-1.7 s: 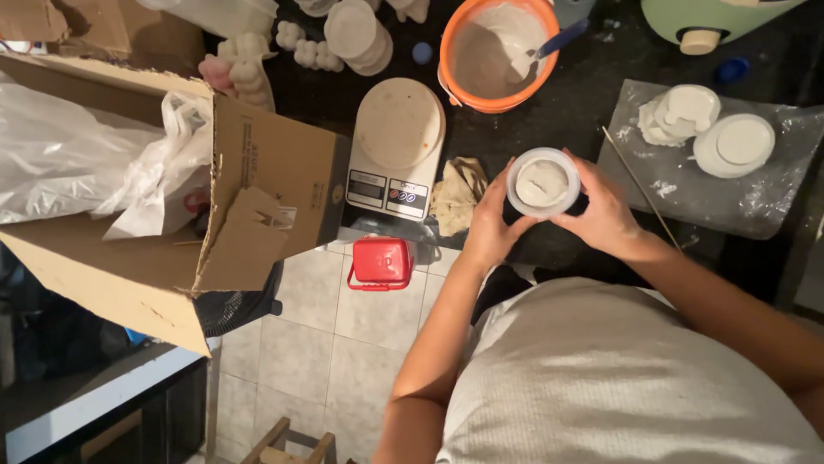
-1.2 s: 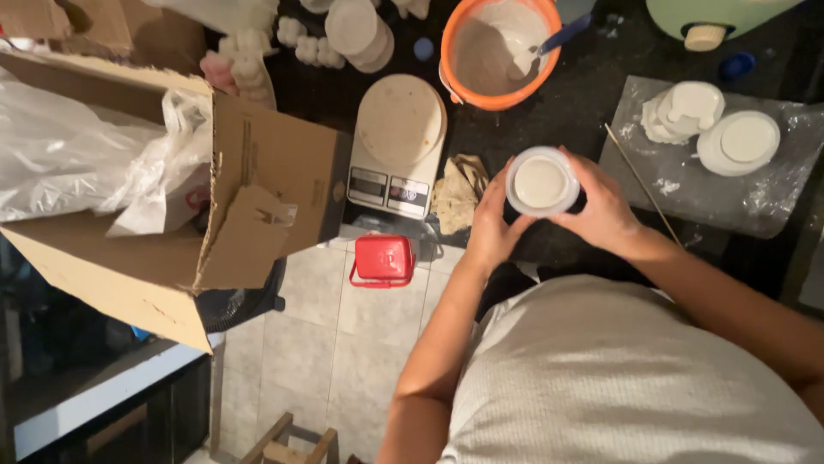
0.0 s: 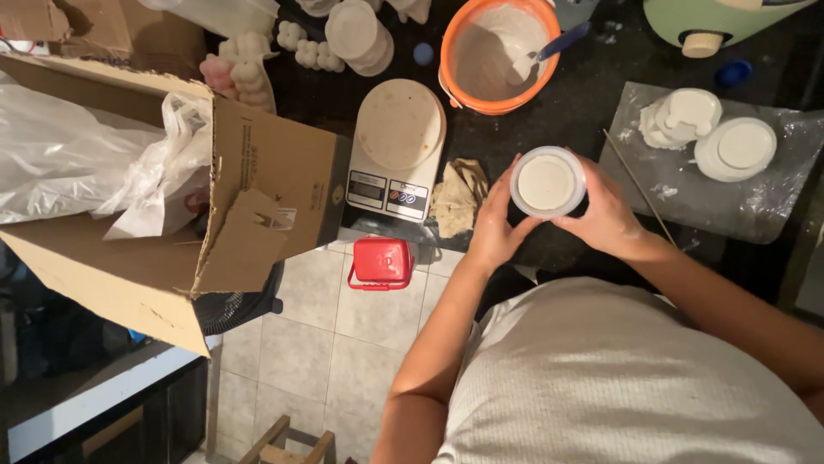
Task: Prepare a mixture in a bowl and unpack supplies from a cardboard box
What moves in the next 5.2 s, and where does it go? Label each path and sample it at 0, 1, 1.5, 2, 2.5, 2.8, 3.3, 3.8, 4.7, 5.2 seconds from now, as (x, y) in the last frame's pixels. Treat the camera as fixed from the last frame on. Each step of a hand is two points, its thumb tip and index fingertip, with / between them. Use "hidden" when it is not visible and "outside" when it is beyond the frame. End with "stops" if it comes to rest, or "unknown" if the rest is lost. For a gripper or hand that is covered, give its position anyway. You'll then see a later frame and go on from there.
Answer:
round translucent mold cup: (547, 183) (544, 176) (538, 174) (536, 173) (545, 174) (541, 171) (541, 168) (544, 162) (554, 157) (555, 159)
left hand: (549, 215)/(520, 163) (549, 206)/(515, 155) (543, 203)/(509, 154) (543, 205)/(508, 162) (555, 200)/(517, 157) (552, 197)/(515, 156) (559, 193)/(517, 143) (558, 188)/(516, 137) (561, 185)/(524, 135) (559, 183)/(524, 133)
right hand: (546, 215)/(565, 148) (545, 208)/(567, 145) (541, 210)/(558, 147) (541, 205)/(557, 139) (549, 201)/(558, 138) (546, 198)/(555, 137) (549, 197)/(554, 133) (543, 194)/(556, 127) (555, 186)/(565, 119) (554, 187)/(566, 121)

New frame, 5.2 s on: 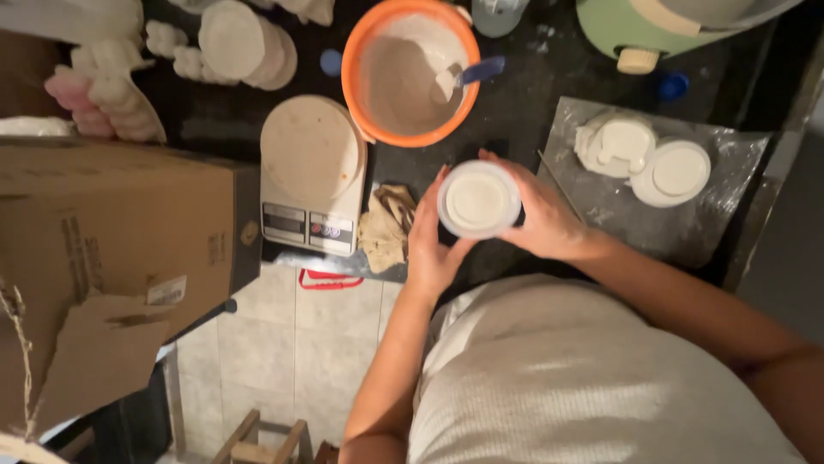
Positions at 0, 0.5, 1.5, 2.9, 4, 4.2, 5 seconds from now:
round translucent mold cup: (479, 200) (475, 199) (469, 209) outside stops
orange plastic bucket: (411, 72) (411, 72) (411, 72) (433, 170) (463, 207) (463, 203) (465, 215)
blue-handled spoon: (469, 75) (469, 75) (469, 75) (456, 277) (487, 276) (446, 303) (499, 282)
left hand: (485, 228)/(440, 175) (409, 233)/(417, 172) (417, 232)/(434, 170) (405, 329)/(380, 319) (352, 406)/(339, 357) (340, 411)/(337, 349) (309, 409)/(313, 339)
right hand: (481, 226)/(489, 157) (523, 193)/(524, 132) (496, 176)/(458, 163) (474, 378)/(468, 352) (510, 408)/(511, 456) (471, 438)/(463, 449) (560, 448)/(544, 450)

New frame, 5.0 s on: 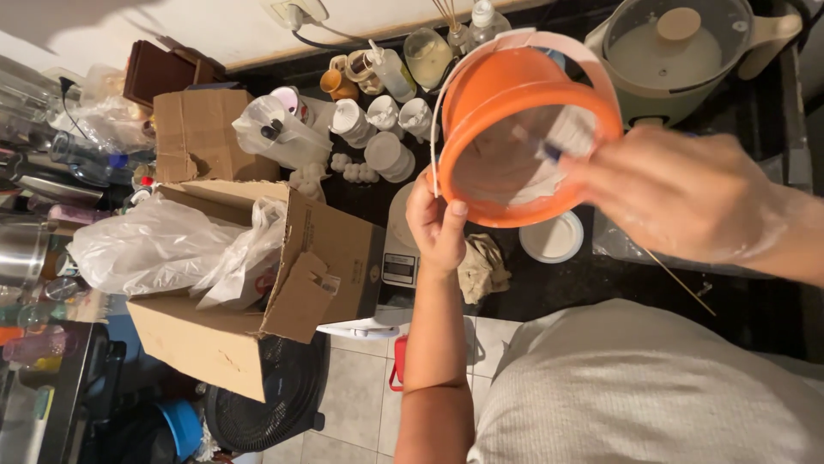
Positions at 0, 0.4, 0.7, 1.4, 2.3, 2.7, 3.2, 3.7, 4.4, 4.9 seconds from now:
orange plastic bucket: (528, 135) (529, 139) (533, 140) (538, 140) (552, 127) (552, 123) (547, 118) (544, 116) (517, 113) (516, 143)
blue-handled spoon: (547, 151) (528, 193) (531, 204) (547, 195) (567, 179) (582, 160) (579, 172) (573, 176) (559, 130) (555, 189)
left hand: (458, 204)/(453, 204) (458, 207)/(452, 206) (462, 211)/(459, 206) (473, 211)/(465, 209) (493, 207)/(478, 205) (494, 204)/(481, 206) (499, 200)/(485, 198) (504, 198)/(489, 197) (515, 179)/(489, 205) (508, 201)/(495, 207)
right hand: (584, 193)/(566, 164) (551, 232)/(543, 207) (564, 255)/(543, 224) (612, 232)/(563, 220) (592, 226)/(584, 202) (604, 198)/(599, 177) (600, 202)/(598, 185) (591, 206)/(588, 190) (596, 155)/(560, 143) (566, 204)/(554, 180)

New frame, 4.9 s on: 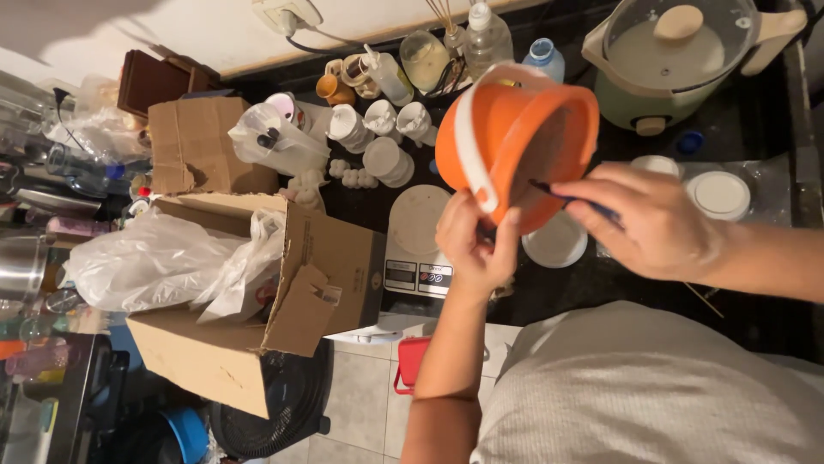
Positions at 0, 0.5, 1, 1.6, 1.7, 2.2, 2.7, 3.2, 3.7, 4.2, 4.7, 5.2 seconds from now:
orange plastic bucket: (518, 151) (524, 182) (513, 192) (512, 185) (508, 184) (523, 177) (510, 176) (452, 207) (462, 205) (478, 192) (484, 174) (489, 156)
blue-handled spoon: (559, 195) (564, 191) (565, 219) (604, 228) (605, 220) (594, 185) (563, 190) (600, 262) (617, 255) (631, 205) (527, 175) (520, 165)
left hand: (512, 211)/(498, 216) (499, 255)/(484, 262) (499, 266)/(484, 268) (520, 274)/(492, 265) (519, 274)/(488, 273) (510, 260)/(490, 251) (497, 228)/(488, 243) (434, 243)/(434, 259) (445, 240)/(444, 262) (464, 229)/(459, 247) (482, 210)/(468, 228) (477, 193)/(464, 207)
right hand: (570, 211)/(558, 187) (580, 230)/(582, 210) (581, 262)/(571, 247) (635, 250)/(656, 297) (631, 253)/(622, 233) (623, 197)/(608, 180) (612, 180)/(594, 180) (644, 284)/(633, 275) (657, 280)/(649, 268) (706, 204)/(685, 205) (538, 196)/(534, 186) (543, 155)/(534, 164)

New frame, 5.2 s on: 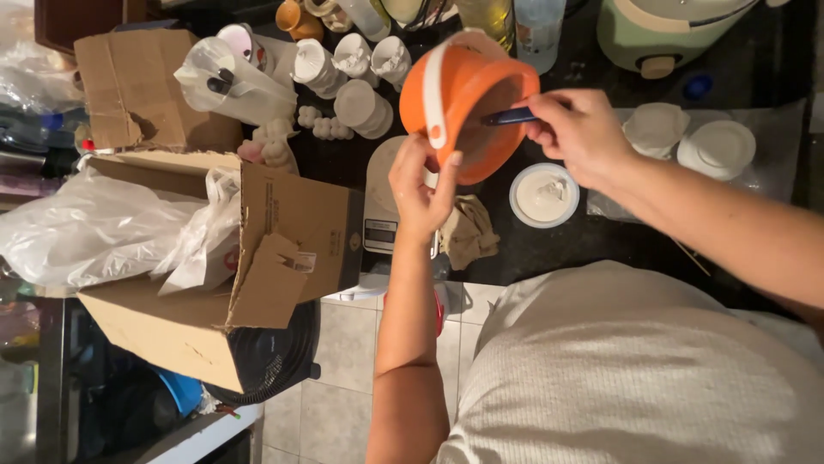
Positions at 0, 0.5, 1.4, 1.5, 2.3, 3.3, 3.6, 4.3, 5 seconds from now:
orange plastic bucket: (469, 110) (476, 117) (478, 123) (478, 122) (480, 119) (474, 122) (486, 115) (484, 104) (484, 104)
blue-handled spoon: (505, 117) (541, 130) (514, 144) hidden hidden (574, 202) (576, 166) (503, 107) (503, 107)
left hand: (454, 154)/(440, 170) (461, 124)/(459, 129) (479, 117)/(469, 133) (481, 113)/(471, 127) (484, 108)/(479, 114) (421, 135)/(429, 150) (432, 130)/(447, 142) (557, 220)/(507, 165) (563, 213)/(510, 160)
right hand: (531, 106)/(521, 116) (580, 152)/(559, 136) (525, 146)/(508, 139) (534, 118)/(509, 103) (531, 125)/(525, 115) (616, 214)/(588, 207) (597, 187)/(584, 163) (555, 221)/(558, 165) (548, 216)/(564, 153)

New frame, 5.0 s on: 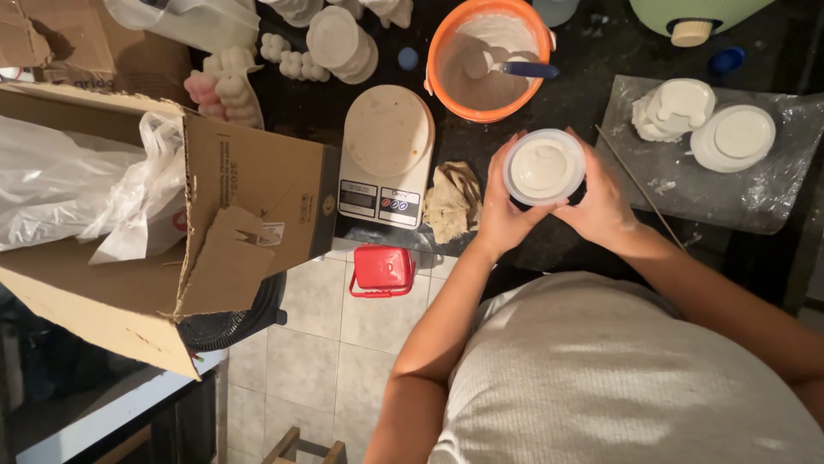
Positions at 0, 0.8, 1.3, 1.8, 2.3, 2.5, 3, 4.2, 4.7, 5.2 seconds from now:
crumpled beige rag: (453, 201) (453, 201) (453, 201) (453, 201) (454, 195) (456, 191) (471, 204) stops
white plastic bag with red logo: (77, 184) (77, 184) (77, 184) (77, 184) (77, 184) (77, 184) (77, 184) outside outside (266, 34)
left hand: (564, 201)/(514, 135) (551, 214)/(509, 157) (573, 204)/(527, 135) (574, 202)/(528, 137) (475, 214)/(456, 185) (475, 211)/(481, 183) (367, 360)/(374, 352) (108, 277)/(59, 246) outside unknown
right hand: (544, 199)/(572, 132) (566, 186)/(580, 124) (553, 196)/(579, 135) (554, 198)/(575, 134) (597, 229)/(622, 165) (613, 229)/(630, 171) (430, 205)/(410, 197) (59, 143)/(50, 148) (51, 97)/(52, 115) (416, 70)/(380, 65)

